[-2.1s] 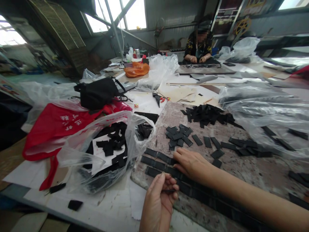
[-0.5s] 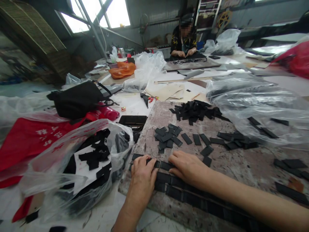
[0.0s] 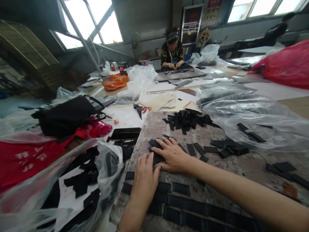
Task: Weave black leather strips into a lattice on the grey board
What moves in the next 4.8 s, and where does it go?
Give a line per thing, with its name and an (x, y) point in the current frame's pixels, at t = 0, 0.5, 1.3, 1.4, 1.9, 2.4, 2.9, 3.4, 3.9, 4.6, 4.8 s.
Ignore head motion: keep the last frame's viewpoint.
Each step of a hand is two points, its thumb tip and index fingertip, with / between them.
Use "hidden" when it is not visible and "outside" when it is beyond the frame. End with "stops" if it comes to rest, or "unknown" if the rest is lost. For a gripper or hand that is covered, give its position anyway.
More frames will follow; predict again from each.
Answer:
black leather strip: hidden hidden (216, 176) (214, 177) (202, 192) (203, 192) (200, 186) (204, 191) (219, 202) (214, 198) (215, 198)
left hand: (156, 165)/(153, 153) (169, 163)/(166, 151) (200, 176)/(204, 171) (194, 169)/(197, 163) (180, 192)/(182, 182) (191, 206)/(196, 199) (191, 223)/(196, 214) (202, 216)/(204, 203) (180, 204)/(182, 194) (132, 183)/(137, 174) (132, 182)/(138, 175)
right hand: (157, 167)/(152, 148) (185, 148)/(183, 148) (225, 181)/(223, 182) (222, 182)/(219, 182) (213, 200)/(208, 194) (212, 200)/(212, 196) (208, 190)/(208, 192) (212, 195)/(214, 200) (222, 199)/(228, 206) (219, 196)/(223, 199) (219, 196)/(223, 200)

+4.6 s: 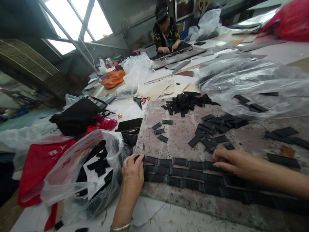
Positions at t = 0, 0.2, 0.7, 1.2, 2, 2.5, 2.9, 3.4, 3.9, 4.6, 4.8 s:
black leather strip: hidden hidden hidden hidden (222, 166) (224, 156) (238, 164) (247, 168) (247, 168) (247, 168) hidden
black leather strip: hidden hidden hidden hidden hidden hidden (235, 149) (240, 149) (256, 155) (247, 162) (244, 164)
left hand: (140, 162)/(143, 156) (139, 162)/(144, 156) (150, 162)/(151, 155) (157, 174)/(160, 164) (157, 183)/(160, 174) (199, 178)/(202, 166) (219, 182)/(219, 167) (216, 173)/(217, 166) (208, 148)/(215, 143) (220, 159)/(226, 154) (218, 162)/(225, 157)
right hand: (216, 164)/(219, 166) (215, 164)/(219, 167) (220, 164)/(224, 166) (206, 166)/(208, 166) (184, 168)/(184, 166) (228, 160)/(226, 156) (242, 170)/(240, 167) (237, 157)/(239, 154) (262, 160)/(256, 156) (248, 175)/(246, 169) (250, 164)/(251, 168)

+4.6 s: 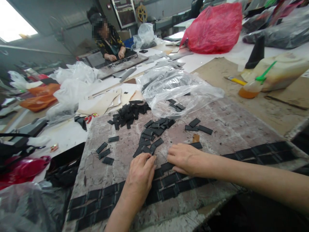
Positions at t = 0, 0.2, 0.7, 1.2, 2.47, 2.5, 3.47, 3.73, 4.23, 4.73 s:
black leather strip: (170, 159) (167, 162) (169, 168) (183, 164) (183, 164) (183, 164) (183, 164) (183, 164) (183, 164) hidden
black leather strip: hidden hidden hidden hidden (218, 140) (218, 140) (207, 153) (199, 156) stops
left hand: (152, 165)/(156, 158) (151, 169)/(155, 161) (160, 174)/(165, 165) (165, 171)/(168, 165) unknown
right hand: (174, 169)/(173, 164) (172, 160)/(175, 162) (174, 162)/(175, 157) (185, 164)/(184, 160) (220, 142)/(217, 141) (221, 141)/(218, 140) (210, 144)/(211, 149) (202, 147)/(206, 153) (204, 150)/(205, 150) (207, 165)/(206, 164)

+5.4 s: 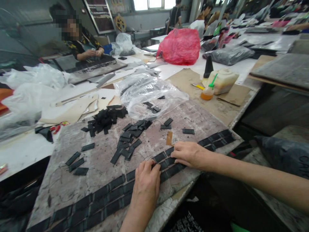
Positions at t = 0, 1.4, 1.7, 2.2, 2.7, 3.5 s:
black leather strip: (188, 131) (188, 140) (184, 143) hidden hidden hidden
left hand: (157, 171)/(161, 166) (169, 161)/(171, 153) (169, 160)/(170, 152) unknown
right hand: (176, 160)/(175, 159) (190, 143)/(187, 139) (187, 147)/(182, 143) unknown

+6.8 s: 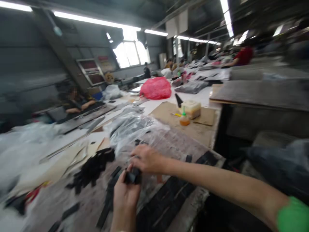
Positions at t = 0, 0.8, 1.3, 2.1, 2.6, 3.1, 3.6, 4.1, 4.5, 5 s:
bunch of black leather strips: (133, 176) (139, 177) (142, 175) (147, 179) (150, 185) (152, 187) (149, 191) (150, 194) (151, 212) outside
black leather strip: hidden (137, 165) (140, 161) (158, 159) (196, 153) stops
black leather strip: hidden hidden hidden hidden (140, 169) (140, 170) (137, 173) (138, 176) (137, 189) (121, 224)
right hand: (129, 166)/(128, 166) (138, 159)/(139, 163) (144, 160)/(142, 163) (163, 158)/(158, 156) (195, 147)/(195, 151) (190, 161)/(185, 159) (190, 162)/(187, 159) (196, 157)/(192, 155) (188, 157)/(187, 158) (179, 174)/(175, 174)

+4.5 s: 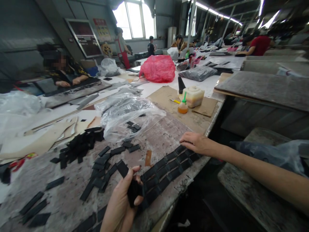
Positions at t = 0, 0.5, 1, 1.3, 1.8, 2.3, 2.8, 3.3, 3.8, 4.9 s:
bunch of black leather strips: (134, 191) (117, 229) outside outside outside outside outside hidden outside outside
black leather strip: (123, 169) (101, 200) outside outside outside outside outside outside outside outside
left hand: (133, 168)/(138, 167) (116, 195)/(124, 192) outside/(112, 230) outside outside outside outside unknown
right hand: (182, 144)/(180, 145) (169, 159)/(165, 159) (161, 164)/(159, 164) (150, 179)/(145, 176) (142, 180)/(140, 179) outside outside outside outside outside

